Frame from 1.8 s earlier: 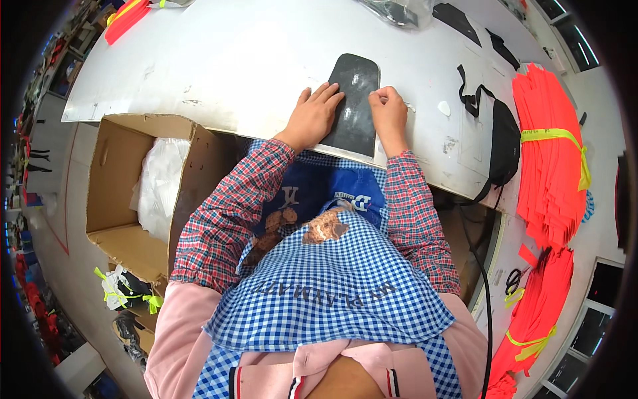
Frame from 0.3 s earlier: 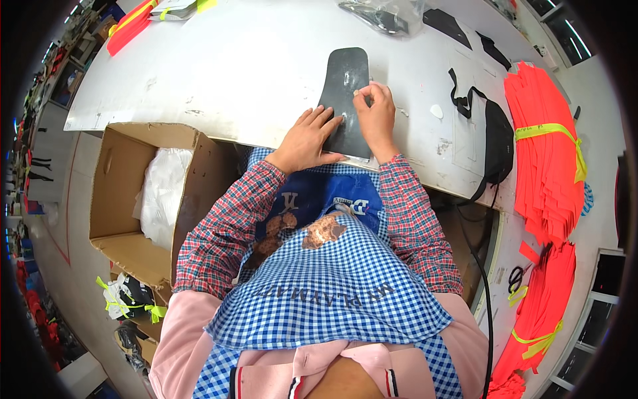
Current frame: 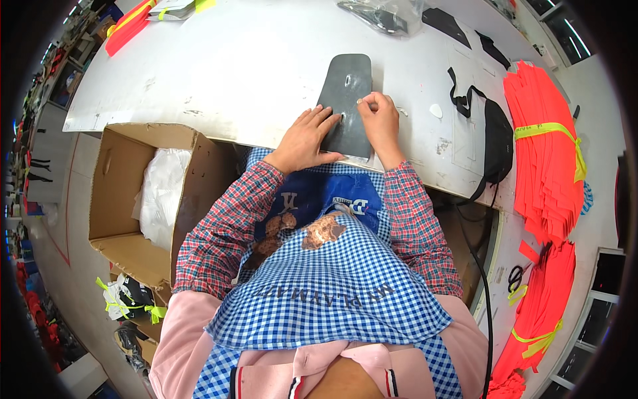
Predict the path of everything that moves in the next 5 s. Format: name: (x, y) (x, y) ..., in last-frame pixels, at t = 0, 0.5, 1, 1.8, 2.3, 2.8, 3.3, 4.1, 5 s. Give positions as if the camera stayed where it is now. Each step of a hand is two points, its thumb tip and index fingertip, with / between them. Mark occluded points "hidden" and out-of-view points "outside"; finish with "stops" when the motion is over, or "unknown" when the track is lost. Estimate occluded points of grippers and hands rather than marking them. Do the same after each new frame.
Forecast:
dark gray template with two slots: (347, 105) (344, 103) (334, 94) (331, 94) (332, 94) (339, 97) (388, 106) (357, 124) (363, 121)
small white chalk piece: (359, 101) (358, 100) (364, 89) hidden hidden (344, 91) (406, 108) (370, 132) hidden
translucent white striped sheet: hidden hidden (349, 129) (349, 129) (349, 129) (349, 129) (349, 129) (338, 107) (135, 162)
left hand: (340, 156)/(337, 114) (339, 155)/(337, 113) (317, 121)/(318, 116) (316, 119)/(316, 123) (317, 120)/(318, 120) (329, 136)/(330, 111) (328, 143)/(329, 128) (329, 141)/(330, 131) (126, 194)/(127, 192)
right hand: (360, 103)/(365, 106) (358, 99)/(358, 105) (367, 87)/(364, 90) (348, 82)/(351, 83) (351, 80)/(353, 84) (343, 90)/(345, 92) (406, 109)/(403, 108) (373, 132)/(359, 127) (371, 132)/(363, 128)

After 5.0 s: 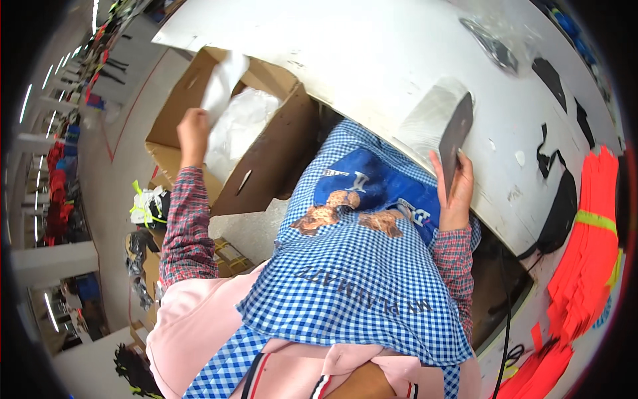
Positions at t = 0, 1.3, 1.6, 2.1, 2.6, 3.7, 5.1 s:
dark gray template with two slots: (456, 138) (455, 138) (453, 140) (450, 139) (450, 138) (446, 138) (438, 144)
translucent white striped sheet: (223, 86) (242, 121) hidden hidden hidden hidden hidden
left hand: (201, 113)/(202, 111) (240, 142)/(237, 144) (270, 177)/(275, 160) (299, 236)/(298, 233) (322, 222)/(327, 198) (362, 219)/(376, 198) (330, 146)/(339, 139)

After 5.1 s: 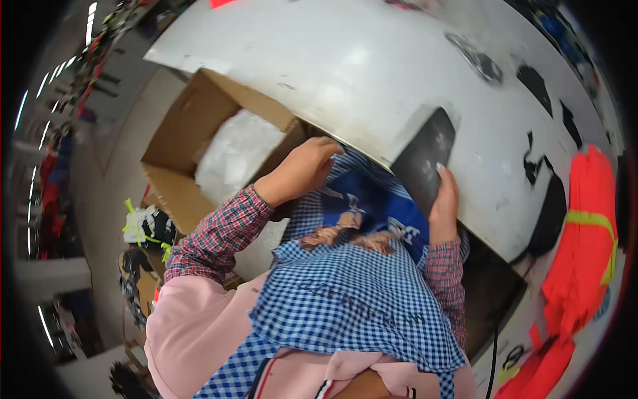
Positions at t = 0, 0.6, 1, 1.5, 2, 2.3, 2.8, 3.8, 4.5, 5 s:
dark gray template with two slots: (427, 160) (449, 156) (449, 154) (429, 139) stops
small white chalk piece: hidden (465, 164) (464, 158) (439, 138) (448, 147) (447, 148) (448, 148) (423, 147) (425, 147) (430, 144)
left hand: (321, 167)/(330, 160) (378, 169)/(389, 155) (349, 195)/(353, 184) (398, 172)/(408, 148) (397, 171)/(405, 152) (397, 169)/(405, 149) (417, 139)/(420, 120) stops
right hand: (440, 166)/(433, 161) (467, 165)/(463, 166) (465, 158)/(463, 160) (439, 139)/(441, 143) (447, 149)/(449, 153) (447, 149)/(449, 153) (448, 149)/(450, 150) (425, 143)/(428, 147) stops

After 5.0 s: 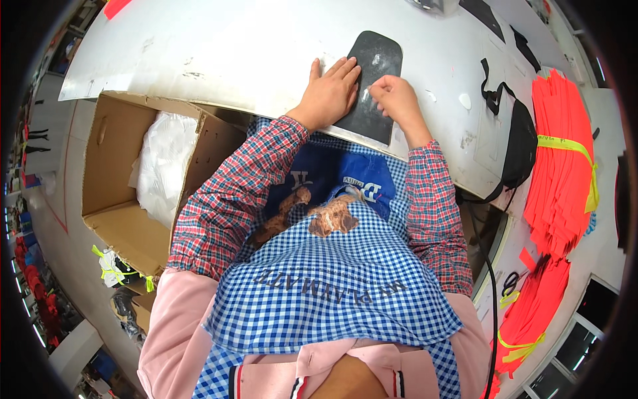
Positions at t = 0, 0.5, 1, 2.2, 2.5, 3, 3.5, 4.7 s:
dark gray template with two slots: (370, 86) (370, 86) (370, 86) (372, 82) (430, 90) (402, 103) (382, 107) (386, 105)
small white chalk piece: (371, 90) (377, 59) (374, 63) (377, 83) (380, 89) (385, 99) (391, 111) (382, 107)
translucent white striped sheet: hidden hidden hidden hidden (367, 88) (368, 88) (360, 86) (325, 33)
right hand: (368, 91)/(372, 94) (376, 57)/(380, 61) (376, 56)/(382, 60) (378, 84)/(379, 86) (441, 94)/(438, 94) (412, 116)/(408, 117) (395, 115)/(384, 111) (383, 107)/(377, 108)

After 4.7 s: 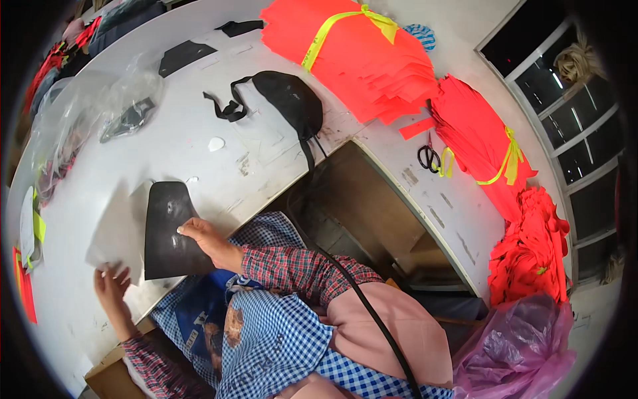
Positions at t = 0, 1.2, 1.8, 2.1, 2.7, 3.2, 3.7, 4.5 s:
dark gray template with two slots: (174, 231) (194, 217) (185, 217) (176, 225) (180, 212) (197, 199) (195, 206) (174, 225)
small white chalk piece: (180, 229) (197, 219) (185, 212) (176, 218) (179, 202) (199, 192) (197, 199) (172, 219)
translucent white striped sheet: (116, 231) (158, 370) hidden hidden hidden hidden hidden hidden
translucent white striped sheet: hidden (139, 249) (139, 249) (139, 249) (147, 239) (159, 238) (155, 232) (147, 249)
left hand: (105, 266)/(108, 261) (184, 381)/(173, 380) (157, 285)/(148, 271) (159, 264)/(150, 251) (160, 256)/(155, 247) (167, 255)/(162, 258) (167, 258)/(164, 263) (167, 269)/(166, 271)
right hand: (180, 229)/(181, 233) (194, 219)/(191, 220) (185, 209)/(186, 210) (174, 219)/(178, 218) (179, 202)/(180, 203) (199, 192)/(200, 194) (195, 199)/(197, 201) (172, 219)/(176, 220)

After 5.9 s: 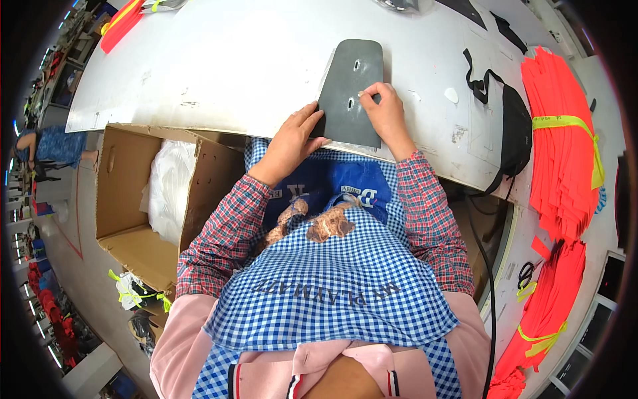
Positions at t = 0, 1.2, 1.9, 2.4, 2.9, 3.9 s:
small white chalk piece: (361, 94) (372, 95) (372, 96) (373, 96) (371, 98) (347, 105)
left hand: (323, 140)/(322, 110) (323, 142)/(319, 115) (322, 140)/(319, 115) (339, 114)/(332, 89) (337, 116)/(333, 93) (335, 117)/(335, 95)
right hand: (362, 94)/(367, 96) (372, 97)/(376, 101) (372, 96)/(377, 100) (373, 98)/(377, 101) (372, 98)/(376, 100) (351, 104)/(354, 107)

